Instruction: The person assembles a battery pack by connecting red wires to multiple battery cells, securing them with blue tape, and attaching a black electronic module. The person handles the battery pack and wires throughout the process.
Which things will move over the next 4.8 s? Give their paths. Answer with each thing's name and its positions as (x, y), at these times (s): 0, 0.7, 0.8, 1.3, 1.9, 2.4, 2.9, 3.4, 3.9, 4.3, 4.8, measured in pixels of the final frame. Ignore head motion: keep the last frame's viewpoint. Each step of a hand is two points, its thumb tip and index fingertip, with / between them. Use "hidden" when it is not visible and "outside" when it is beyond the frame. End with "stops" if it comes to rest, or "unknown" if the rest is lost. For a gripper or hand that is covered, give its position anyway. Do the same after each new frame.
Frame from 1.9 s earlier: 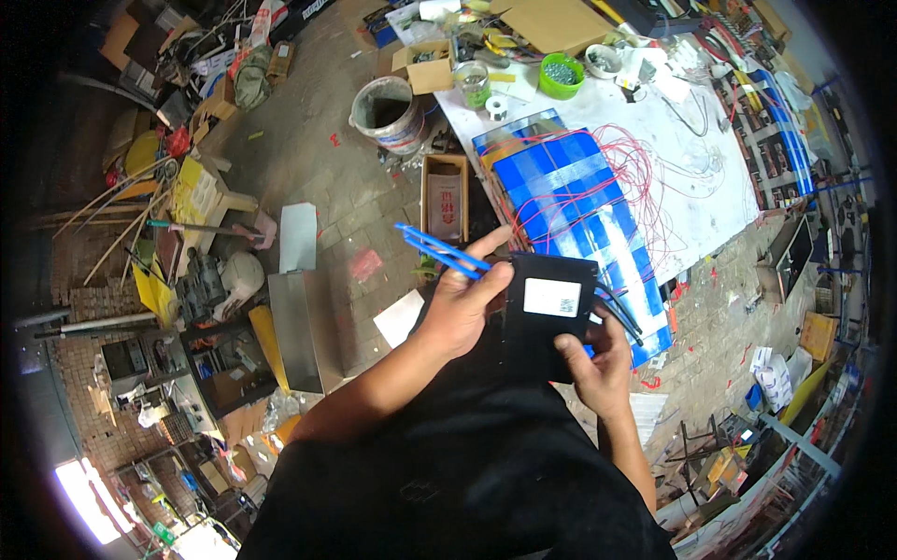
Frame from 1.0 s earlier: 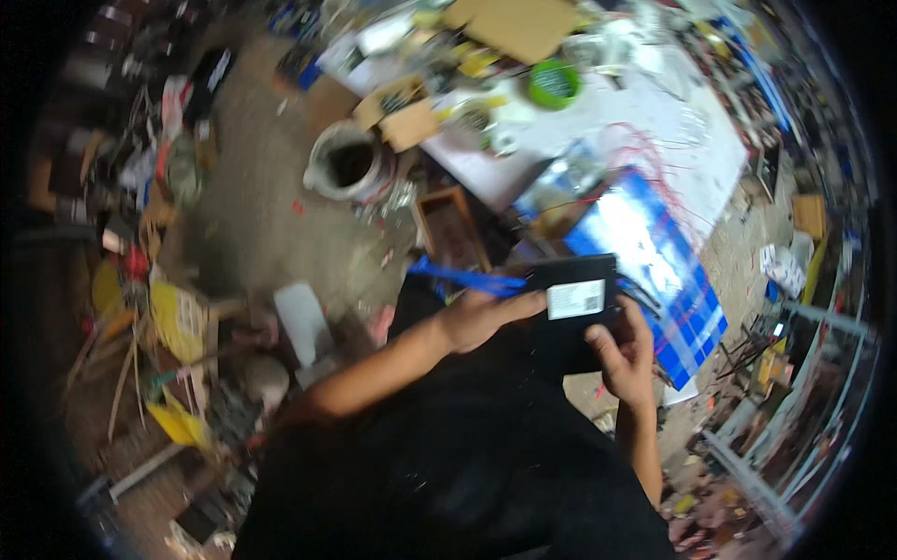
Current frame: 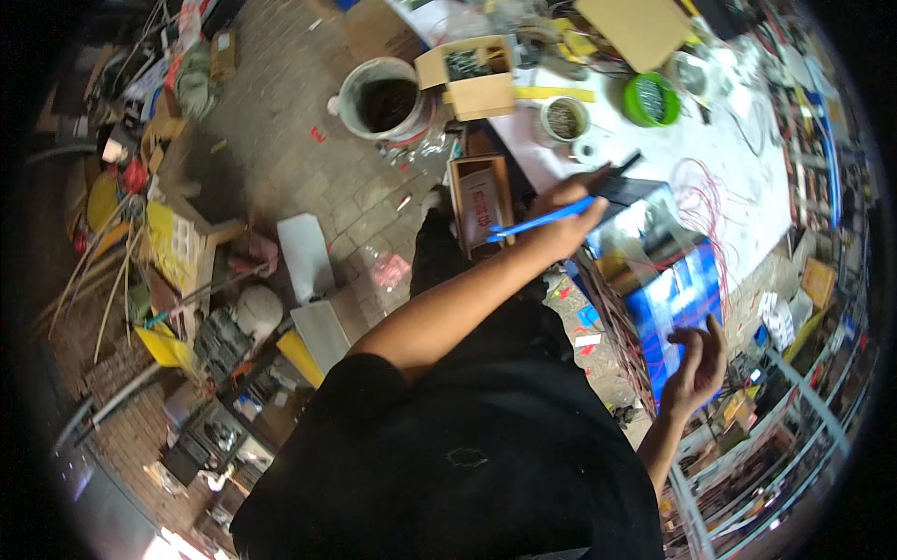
black electronic module with blue and black cables: (605, 185) (609, 182) (613, 178) (608, 202) (598, 203) (613, 194) (626, 194) (597, 204) stops
left hand: (598, 207)/(584, 209) (607, 197)/(611, 170) (613, 198)/(616, 168) (607, 228)/(614, 194) (632, 158)/(635, 147) (647, 117)/(610, 136) (605, 180)/(609, 179) (599, 184)/(607, 193) (603, 187)/(607, 188) (592, 183)/(593, 187) (602, 179)/(593, 187)
right hand: (696, 337)/(709, 314) (668, 338)/(680, 319) (664, 339)/(675, 319) (652, 324)/(659, 304) (648, 304)/(659, 280) (589, 226)/(615, 219) (636, 190)/(620, 226) (646, 192)/(629, 213) (686, 279)/(695, 266) (678, 274)/(693, 260) (678, 279)/(691, 261)

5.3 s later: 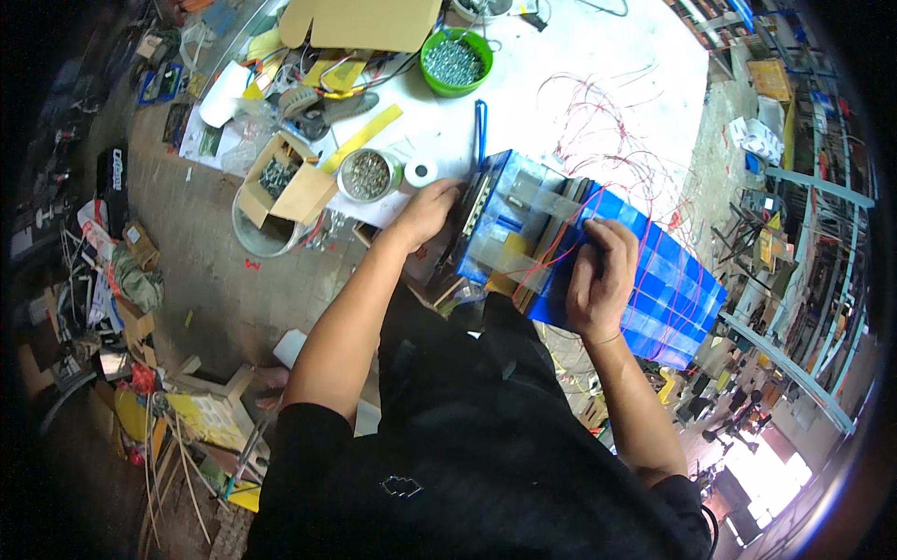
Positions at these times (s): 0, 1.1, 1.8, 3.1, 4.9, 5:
black electronic module with blue and black cables: (468, 213) (486, 206) (480, 208) (457, 205) (455, 233) (454, 234)
left hand: (456, 191)/(466, 189) (474, 195)/(482, 191) (469, 196)/(477, 192) (447, 196)/(459, 195) (447, 221)/(453, 203) (447, 222)/(453, 204)

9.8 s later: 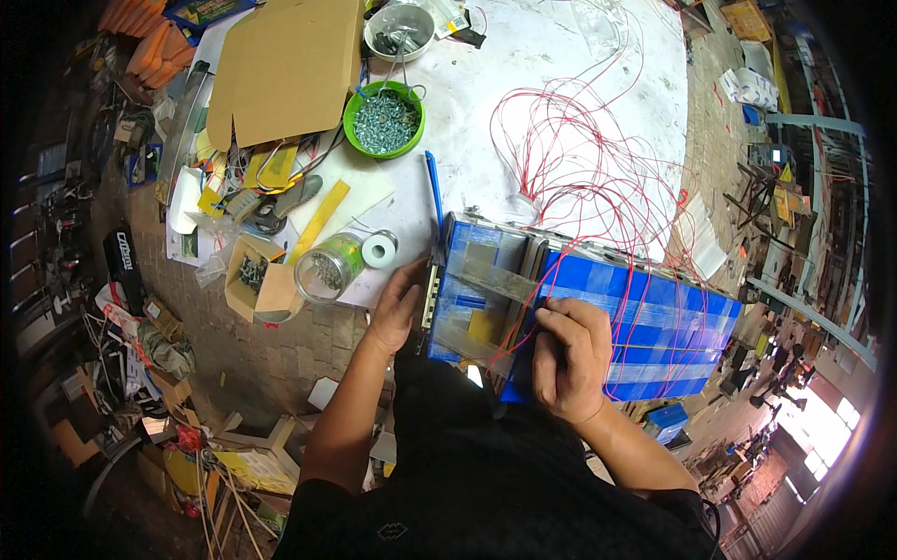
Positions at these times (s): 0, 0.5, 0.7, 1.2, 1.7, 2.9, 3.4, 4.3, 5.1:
black electronic module with blue and black cables: (429, 293) (430, 293) (430, 292) (430, 291) (430, 289) (430, 286) (435, 273) (396, 286) (280, 80)
left hand: (418, 286)/(426, 262) (418, 284)/(427, 263) (418, 285)/(427, 262) (417, 285)/(426, 263) (417, 283)/(426, 260) (418, 280)/(427, 259) (422, 270)/(433, 251) (379, 294)/(361, 277) (257, 104)/(259, 105)
right hand: (555, 333)/(547, 313) (555, 333)/(548, 311) (556, 332)/(548, 312) (555, 332)/(548, 311) (555, 332)/(548, 311) (552, 330)/(548, 308) (552, 323)/(551, 302) stops

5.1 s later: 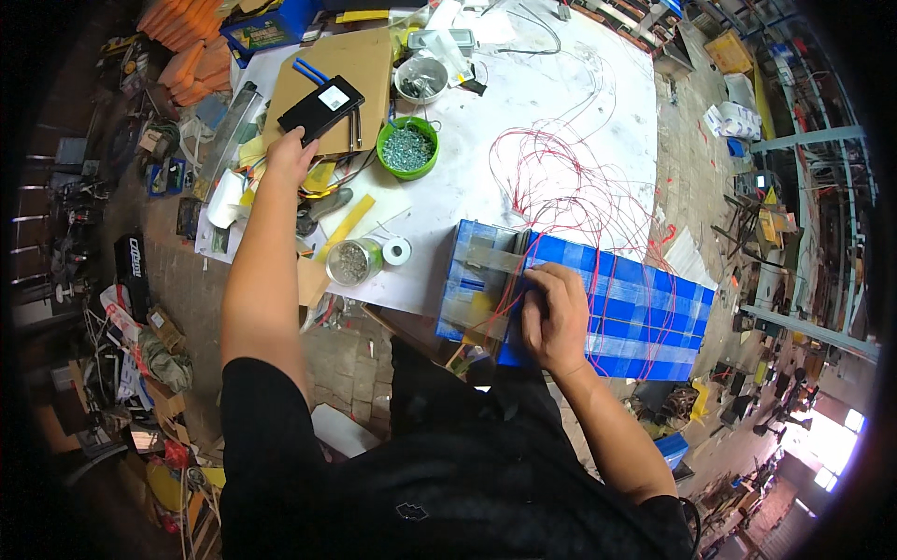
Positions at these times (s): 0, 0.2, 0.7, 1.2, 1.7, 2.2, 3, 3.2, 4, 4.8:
left hand: (301, 126)/(301, 128) (316, 129)/(311, 126) (471, 224)/(464, 227) (480, 231)/(450, 225) (482, 229)/(450, 226) (445, 182)/(440, 192) (366, 289)/(358, 289) (380, 267)/(328, 257) (375, 304)/(353, 292) (459, 344)/(440, 299)

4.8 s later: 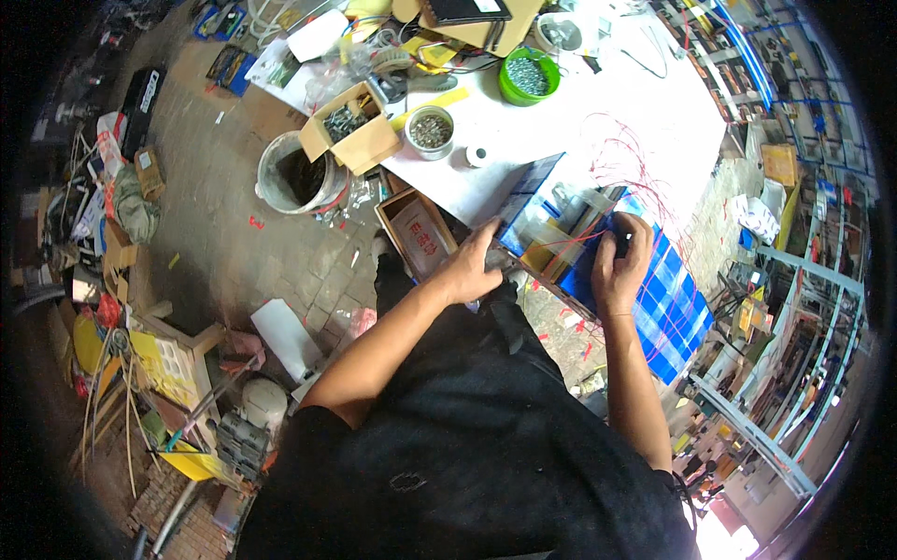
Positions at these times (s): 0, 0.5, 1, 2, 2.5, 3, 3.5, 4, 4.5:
left hand: (496, 268)/(495, 219) (467, 269)/(465, 236) (339, 304)/(338, 308) (356, 297)/(359, 298) (363, 291)/(367, 292) (382, 269)/(387, 265) (573, 268)/(580, 245) (514, 248)/(516, 223) (494, 254)/(494, 229)
right hand: (613, 236)/(619, 217) (608, 235)/(617, 218) (608, 235)/(620, 217) (604, 235)/(619, 217) (603, 235)/(616, 218) (693, 259)/(702, 243) (664, 321)/(663, 323) (669, 352)/(672, 347) (654, 367)/(661, 359)

